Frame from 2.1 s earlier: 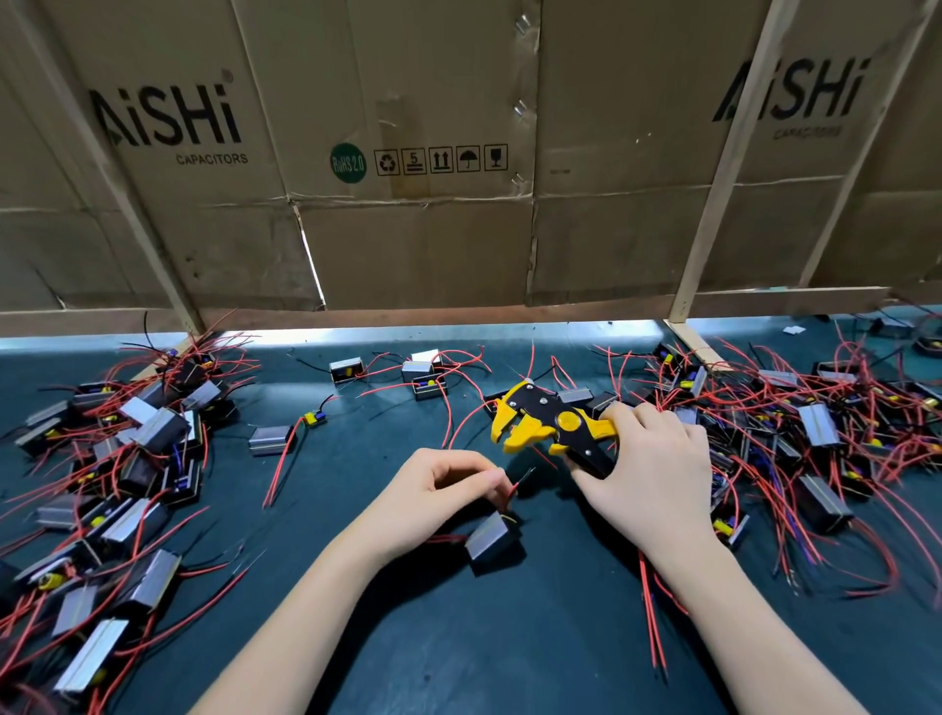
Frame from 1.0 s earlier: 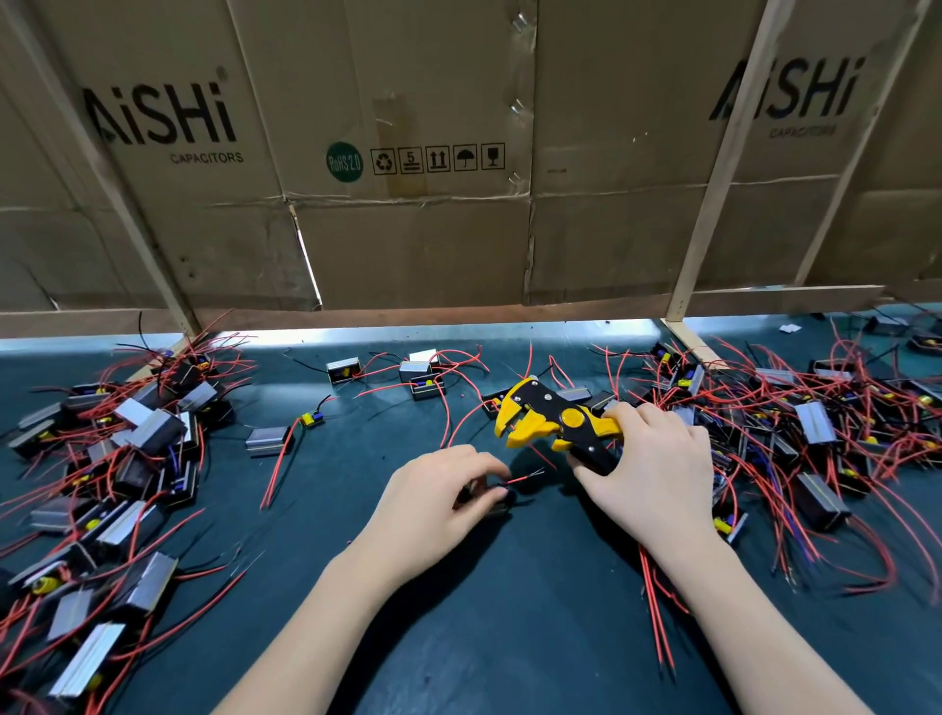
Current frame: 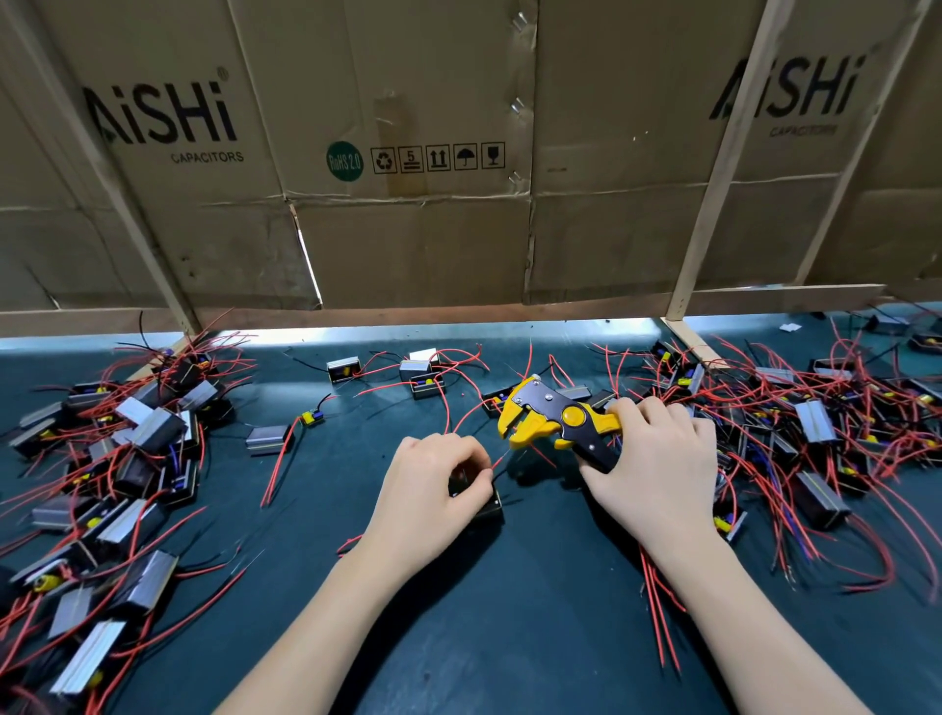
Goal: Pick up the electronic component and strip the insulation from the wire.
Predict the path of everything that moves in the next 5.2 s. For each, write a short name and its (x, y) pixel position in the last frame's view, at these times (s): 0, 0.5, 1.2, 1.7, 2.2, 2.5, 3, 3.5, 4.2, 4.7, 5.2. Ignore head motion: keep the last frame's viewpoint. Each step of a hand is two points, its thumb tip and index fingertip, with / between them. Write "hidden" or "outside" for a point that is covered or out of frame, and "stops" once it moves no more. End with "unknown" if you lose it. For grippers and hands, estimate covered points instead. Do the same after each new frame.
yellow and black wire stripper: (565, 420) (555, 426) (548, 430) (571, 421) (561, 427) (559, 430) (552, 436) (573, 411) (612, 379) (611, 382) (605, 386)
metal-cased module with red wires: (480, 495) (481, 496) (479, 496) (475, 494) (475, 493) (477, 495) (474, 493) (462, 490) (597, 522) stops
ribbed metal module case: (266, 439) (266, 439) (266, 439) (266, 439) (266, 439) (266, 439) (266, 439) hidden hidden (269, 438) (323, 476)
left hand: (488, 471)/(485, 479) (484, 466)/(483, 482) (481, 465)/(479, 478) (473, 466)/(481, 462) (484, 472)/(481, 473) (484, 473)/(484, 476) (481, 471)/(478, 475) (494, 504)/(460, 455) (276, 436)/(289, 400) (256, 444)/(269, 412) (254, 433)/(265, 429)
right hand: (588, 468)/(623, 427) (574, 467)/(612, 429) (555, 464)/(611, 464) (583, 455)/(624, 429) (587, 469)/(621, 434) (584, 473)/(619, 437) (559, 470)/(605, 464) (573, 439)/(624, 423) (599, 407)/(646, 394) (597, 411)/(645, 397) (595, 415)/(640, 401)

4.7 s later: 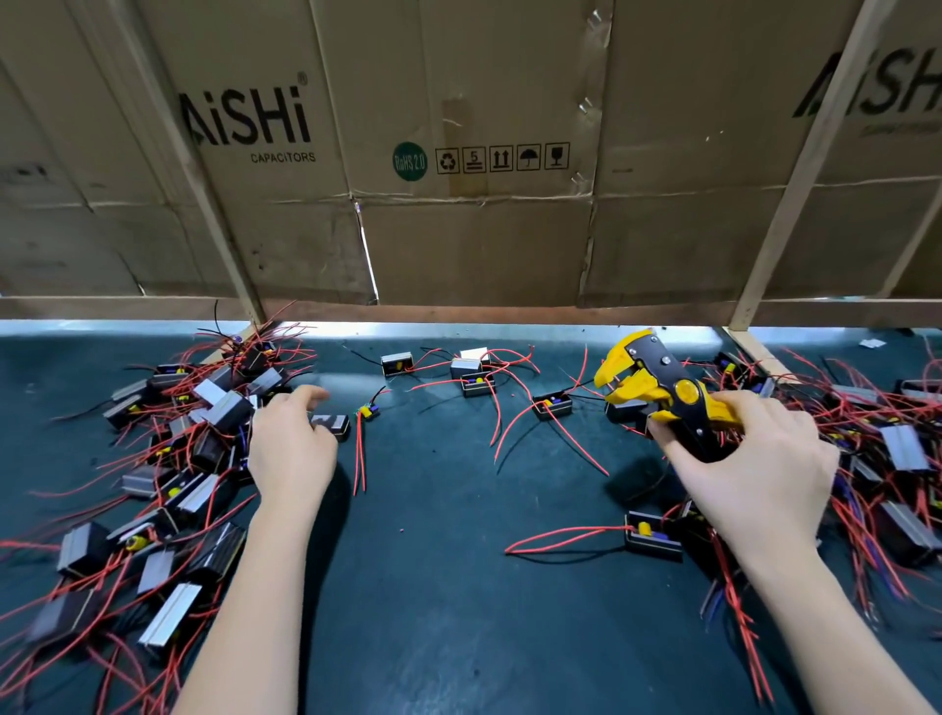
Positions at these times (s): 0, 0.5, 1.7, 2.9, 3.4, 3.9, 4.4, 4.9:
yellow and black wire stripper: (674, 392) (667, 395) (660, 399) stops
ribbed metal module case: (330, 426) (377, 466) (377, 466) (473, 489) (498, 481) stops
small circuit board with yellow part and red wires: (368, 411) (368, 411) (347, 436) (476, 467) (491, 469) (499, 448) (499, 475) (503, 473)
left hand: (316, 431)/(328, 401) (314, 420)/(323, 417) (380, 413)/(374, 423) (488, 475)/(472, 472) (493, 478)/(491, 466) (490, 452)/(508, 435) (491, 474)/(495, 469) (496, 474)/(497, 482)
right hand: (658, 421)/(710, 409) (656, 424)/(705, 413) (652, 428)/(702, 414) (650, 434)/(700, 420) stops

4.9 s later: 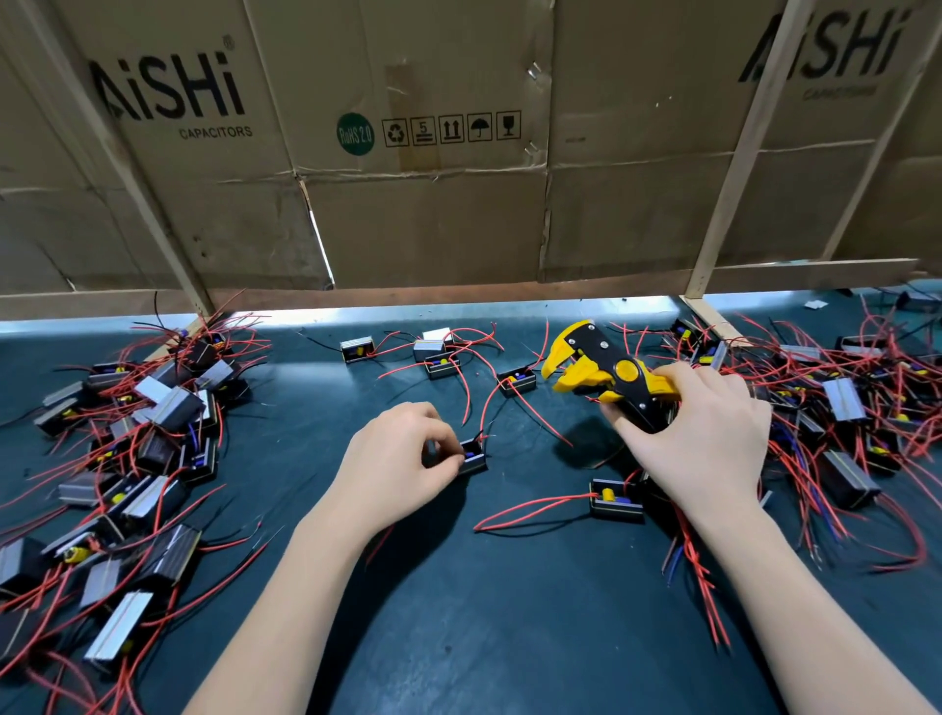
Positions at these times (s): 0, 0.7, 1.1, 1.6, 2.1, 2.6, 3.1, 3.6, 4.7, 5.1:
yellow and black wire stripper: (615, 373) (599, 385) (588, 405) (556, 417) (557, 416) (581, 404) (566, 409) (558, 410) (555, 419) (581, 395)
ribbed metal module case: (468, 458) (475, 460) (490, 475) (494, 478) (493, 479) (486, 477) (486, 475) (494, 474) stops
small circuit board with yellow part and red wires: (467, 451) (472, 454) hidden hidden hidden hidden hidden hidden hidden (494, 477)
left hand: (462, 453)/(462, 461) (485, 444)/(489, 444) (500, 456)/(503, 457) (499, 453)/(496, 460) (497, 452)/(494, 460) (477, 465)/(498, 458) (498, 445)/(493, 451) (501, 439)/(495, 446) (496, 448)/(491, 454) (493, 450)/(490, 452)
right hand: (607, 401)/(656, 391) (598, 412)/(653, 401) (602, 439)/(651, 409) (573, 447)/(617, 415) (576, 456)/(623, 447) (594, 435)/(643, 407) (584, 442)/(626, 414) (570, 446)/(614, 419) (559, 448)/(613, 445) (586, 422)/(638, 404)

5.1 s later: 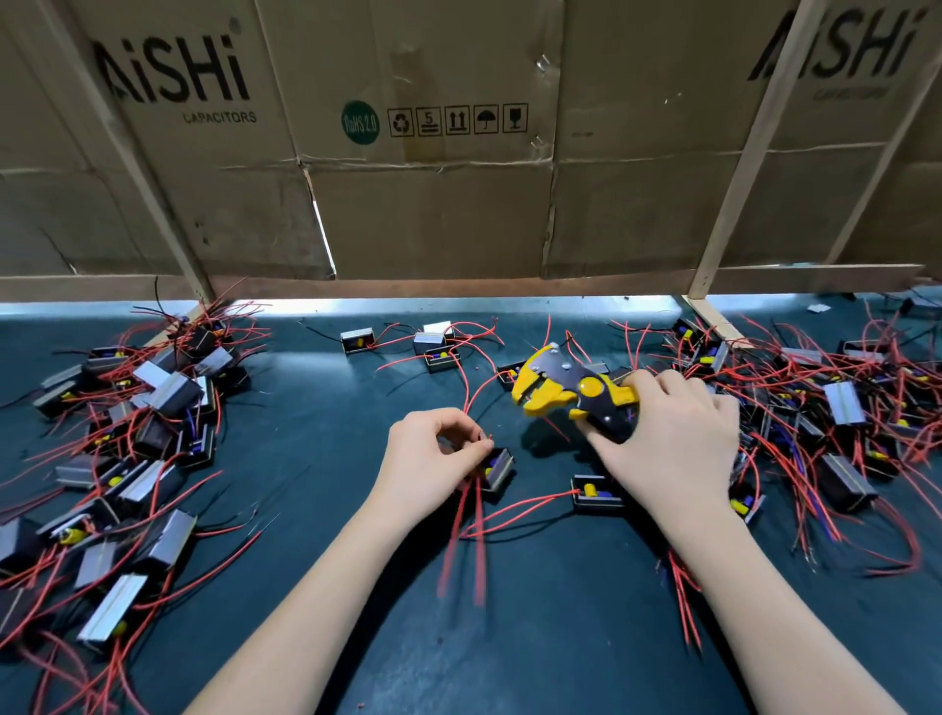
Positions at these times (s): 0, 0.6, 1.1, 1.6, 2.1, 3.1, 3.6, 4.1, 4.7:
yellow and black wire stripper: (580, 391) (643, 349) (630, 358) (624, 363) (594, 378) (604, 376) (603, 377) (580, 387) (565, 392)
ribbed metal module case: (496, 470) (610, 475) stops
small circuit board with yellow part and red wires: (490, 470) (608, 478) stops
metal-cased module with blue wire: (174, 395) (174, 395) (177, 399) (428, 441) (455, 482) (453, 464) (447, 469) (463, 488) (454, 493)
left hand: (490, 444)/(487, 446) (267, 384)/(252, 354) (229, 443)/(205, 421) (454, 455)/(460, 411) (465, 457)/(473, 458) (406, 389)/(394, 409) (446, 397)/(466, 408) (490, 410)/(494, 434) (490, 424)/(492, 448)
right hand: (585, 418)/(637, 401) (621, 379)/(665, 366) (614, 390)/(657, 379) (608, 392)/(652, 383) (591, 410)/(636, 393) (595, 405)/(640, 392) (595, 409)/(640, 396) (580, 419)/(632, 403) (563, 423)/(613, 415)

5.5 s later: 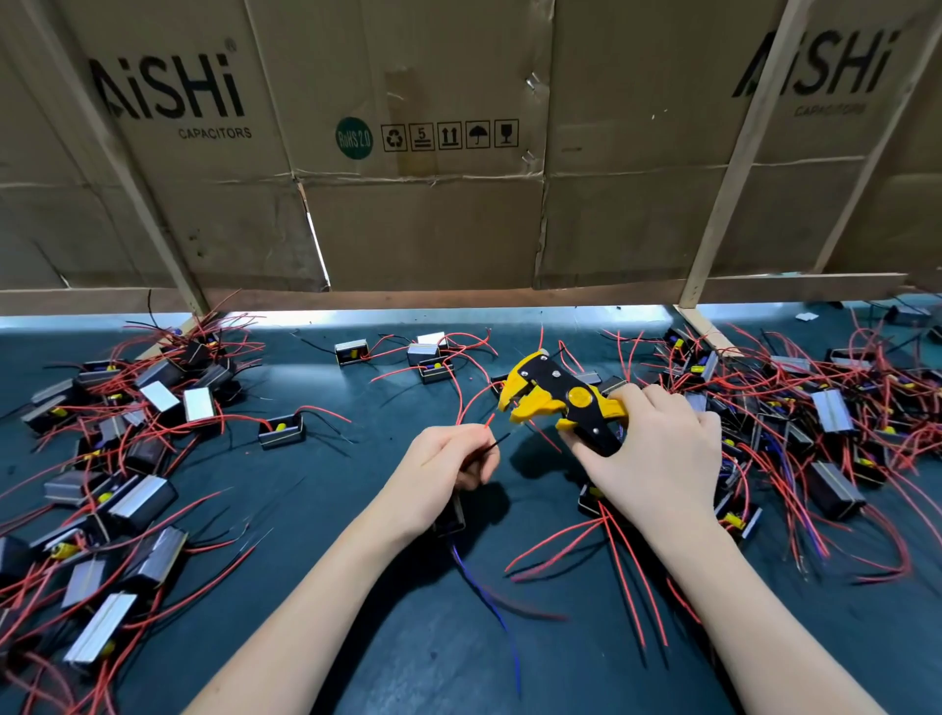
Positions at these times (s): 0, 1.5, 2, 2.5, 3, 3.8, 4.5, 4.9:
yellow and black wire stripper: (570, 398) (582, 389) (614, 372) (609, 373) (597, 386) (585, 399) stops
metal-cased module with blue wire: (449, 515) (443, 517) (575, 507) stops
metal-cased module with red wires: (281, 431) (281, 431) (281, 431) (283, 424) (444, 459) (460, 465) (452, 482) (456, 488)
left hand: (486, 431)/(481, 481) (485, 461)/(448, 457) (502, 444)/(507, 382) (310, 420)/(314, 406) (482, 445)/(487, 451) (489, 454)/(489, 456) (484, 430)/(479, 434) (487, 434)/(482, 440)
right hand: (565, 424)/(615, 416) (576, 418)/(626, 403) (599, 403)/(643, 391) (595, 402)/(635, 398) (585, 416)/(629, 411) (577, 428)/(619, 412) (579, 427)/(629, 407) (586, 438)/(635, 419)

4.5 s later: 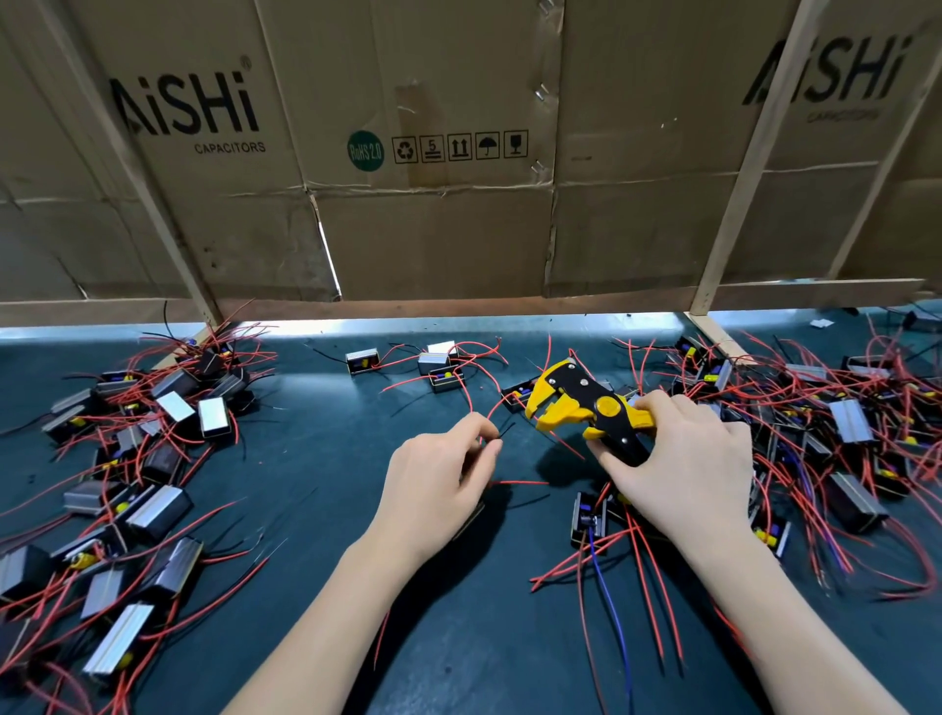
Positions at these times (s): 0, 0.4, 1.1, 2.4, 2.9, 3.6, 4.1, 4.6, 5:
yellow and black wire stripper: (596, 408) (594, 410) (576, 416) (591, 413) (585, 414) (584, 417) (593, 409) (618, 387) (651, 368)
metal-cased module with red wires: (465, 494) (469, 500) (467, 506) (480, 505) (486, 512) (482, 518) (482, 513) (583, 503) (556, 487)
left hand: (496, 440)/(491, 444) (499, 445)/(494, 451) (499, 445)/(494, 450) (484, 449)/(486, 454) (482, 452)/(482, 460) (479, 459)/(482, 464) (474, 458)/(476, 462) (530, 500)/(556, 415) (266, 415)/(229, 369)
right hand: (591, 437)/(642, 417) (599, 449)/(648, 429) (577, 452)/(624, 449) (588, 445)/(635, 426) (578, 442)/(626, 441) (577, 450)/(628, 457) (588, 442)/(637, 427) (603, 417)/(643, 414) (619, 393)/(631, 401)

